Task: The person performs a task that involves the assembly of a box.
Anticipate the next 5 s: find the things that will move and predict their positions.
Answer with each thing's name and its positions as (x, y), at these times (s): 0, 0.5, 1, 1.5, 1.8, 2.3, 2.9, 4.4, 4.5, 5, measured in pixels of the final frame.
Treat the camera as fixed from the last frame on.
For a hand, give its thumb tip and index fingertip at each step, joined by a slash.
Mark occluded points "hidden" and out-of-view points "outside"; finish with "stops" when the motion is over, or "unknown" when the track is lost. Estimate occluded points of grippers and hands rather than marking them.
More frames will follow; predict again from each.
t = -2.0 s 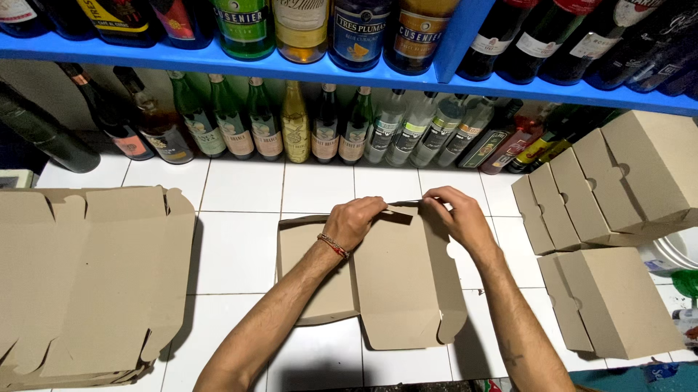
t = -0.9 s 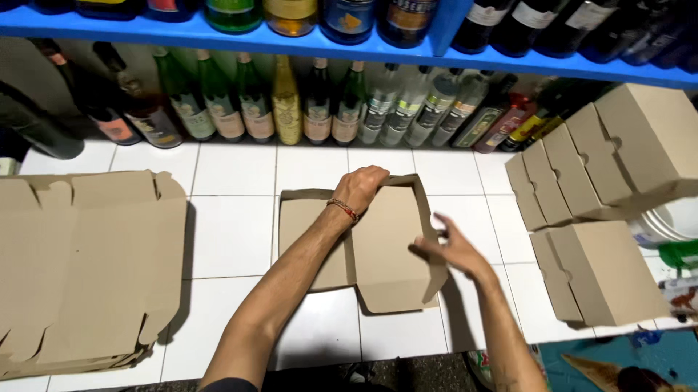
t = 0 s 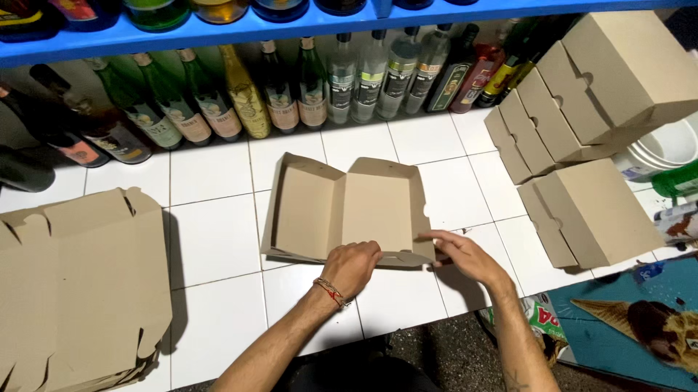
brown cardboard box: (349, 213) (348, 212) (349, 210) (343, 218) (342, 216) (344, 213) (346, 213) (357, 231) (357, 231) (413, 238)
left hand: (380, 256)/(374, 260) (377, 258)/(381, 257) (371, 253)/(374, 254) (376, 251)/(377, 253) (381, 251)/(382, 253) (385, 252)/(387, 252) (387, 259)/(389, 257) (314, 248)/(301, 247) (313, 251)/(301, 249) (369, 250)/(361, 232)
right hand: (433, 240)/(416, 235) (425, 260)/(424, 256) (430, 267)/(434, 264) (425, 259)/(423, 253) (419, 255)/(415, 251) (413, 254)/(407, 247) (416, 253)/(427, 242) (397, 247)/(402, 247) (394, 249)/(400, 250) (454, 287)/(452, 269)

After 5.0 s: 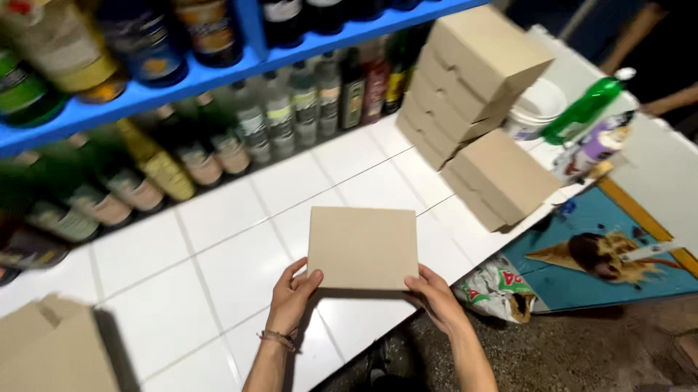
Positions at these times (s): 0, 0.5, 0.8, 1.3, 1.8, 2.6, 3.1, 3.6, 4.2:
brown cardboard box: (363, 248) (532, 199) (517, 175) (498, 169) stops
brown cardboard box: (44, 354) (44, 354) (44, 354) (44, 354) (44, 354) (44, 354) outside outside outside
left hand: (319, 274)/(308, 259) (420, 256)/(416, 255) (416, 268)/(416, 266) (423, 265)/(421, 265) (365, 302)/(370, 312) outside outside outside outside
right hand: (406, 280)/(401, 264) (569, 236)/(572, 230) (566, 193)/(574, 198) (537, 215)/(533, 224) (406, 326)/(377, 314) outside outside/(136, 383) (173, 336)/(170, 317) outside/(264, 381)

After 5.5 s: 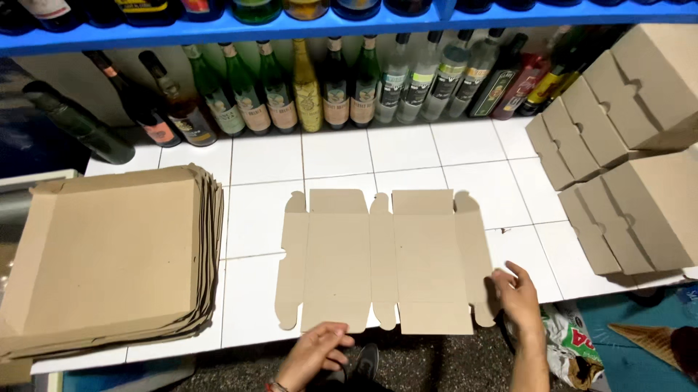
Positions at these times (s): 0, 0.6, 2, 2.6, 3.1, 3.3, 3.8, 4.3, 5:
brown cardboard box: (382, 261) (379, 261) (401, 247) (396, 244) (403, 245) (403, 245) (405, 242) (401, 240) (405, 232)
left hand: (342, 332)/(349, 331) (285, 281)/(287, 280) (301, 216)/(301, 214) (306, 217)/(308, 212) (315, 227)/(323, 220) (316, 225)/(326, 221) (310, 233)/(320, 217) (333, 306)/(331, 306) (326, 294)/(330, 290)
right hand: (495, 273)/(506, 262) (409, 300)/(418, 277) (339, 201)/(333, 188) (342, 217)/(337, 211) (342, 218)/(338, 214) (343, 217)/(337, 214) (346, 215)/(338, 198) (374, 341)/(356, 301) (378, 275)/(375, 278)

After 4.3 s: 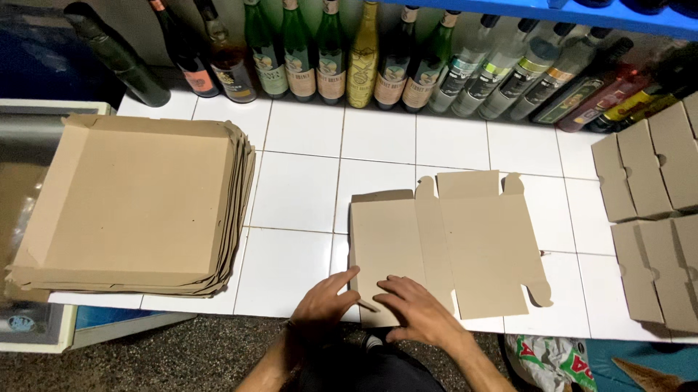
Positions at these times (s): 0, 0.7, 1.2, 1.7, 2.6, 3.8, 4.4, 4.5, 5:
brown cardboard box: (438, 248) (442, 239) (444, 239) (443, 240) (448, 233) (457, 230) (466, 227) (466, 227) (456, 234)
left hand: (353, 301)/(351, 301) (346, 286)/(352, 283) (365, 273)/(361, 272) (374, 273)/(369, 274) (443, 297)/(447, 294) (431, 377)/(417, 381) (439, 263)/(442, 264) (449, 240)/(445, 245) (501, 201)/(501, 178)
right hand: (386, 341)/(375, 297) (401, 275)/(397, 276) (396, 267)/(393, 270) (391, 268)/(391, 270) (393, 296)/(393, 273) (440, 294)/(440, 270) (494, 307)/(498, 279) (507, 288)/(510, 267) (526, 201)/(548, 188)

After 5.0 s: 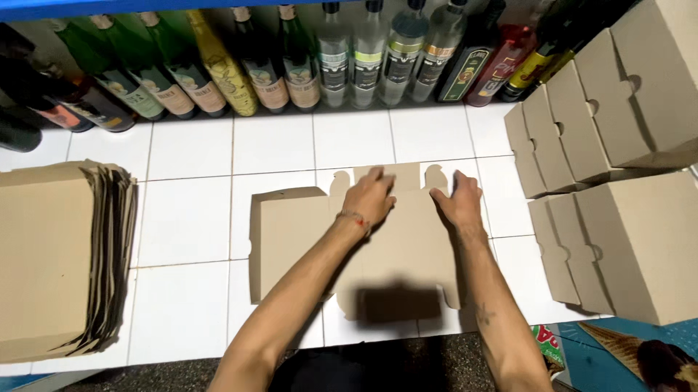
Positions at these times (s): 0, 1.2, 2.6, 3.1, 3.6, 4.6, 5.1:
brown cardboard box: (354, 242) (343, 234) (332, 247) (329, 247) (330, 237) (322, 243) (319, 243)
left hand: (392, 201)/(392, 176) (393, 192)/(393, 197) (394, 197)/(400, 196) (387, 290)/(376, 253) (386, 310)/(388, 307) (386, 276)/(382, 279) (389, 277)/(383, 278)
right hand: (433, 193)/(456, 174) (444, 191)/(434, 187) (418, 199)/(410, 189) (439, 287)/(419, 260) (430, 288)/(422, 286) (416, 276)/(412, 271) (406, 277)/(406, 273)

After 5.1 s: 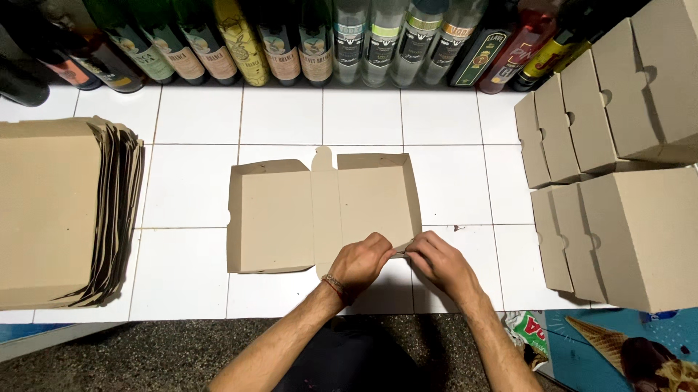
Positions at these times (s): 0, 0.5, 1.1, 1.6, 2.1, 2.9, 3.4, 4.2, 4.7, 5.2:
brown cardboard box: (325, 216) (326, 216) (331, 216) (335, 221) (355, 227) (376, 228) (373, 232) (359, 225) (361, 207) (387, 201)
left hand: (392, 253)/(386, 254) (341, 276)/(340, 263) (323, 178)/(315, 155) (325, 171)/(328, 172) (338, 176)/(343, 177) (350, 174)/(352, 178) (359, 175)/(360, 175) (333, 189)/(318, 178) (306, 208)/(311, 201) (322, 222)/(328, 203)
right hand: (409, 254)/(409, 250) (389, 273)/(390, 254) (361, 209)/(362, 195) (369, 179)/(363, 172) (368, 181)/(364, 177) (368, 175)/(364, 165) (370, 172)/(367, 170) (392, 217)/(389, 202) (337, 202)/(350, 179) (321, 234)/(338, 212)

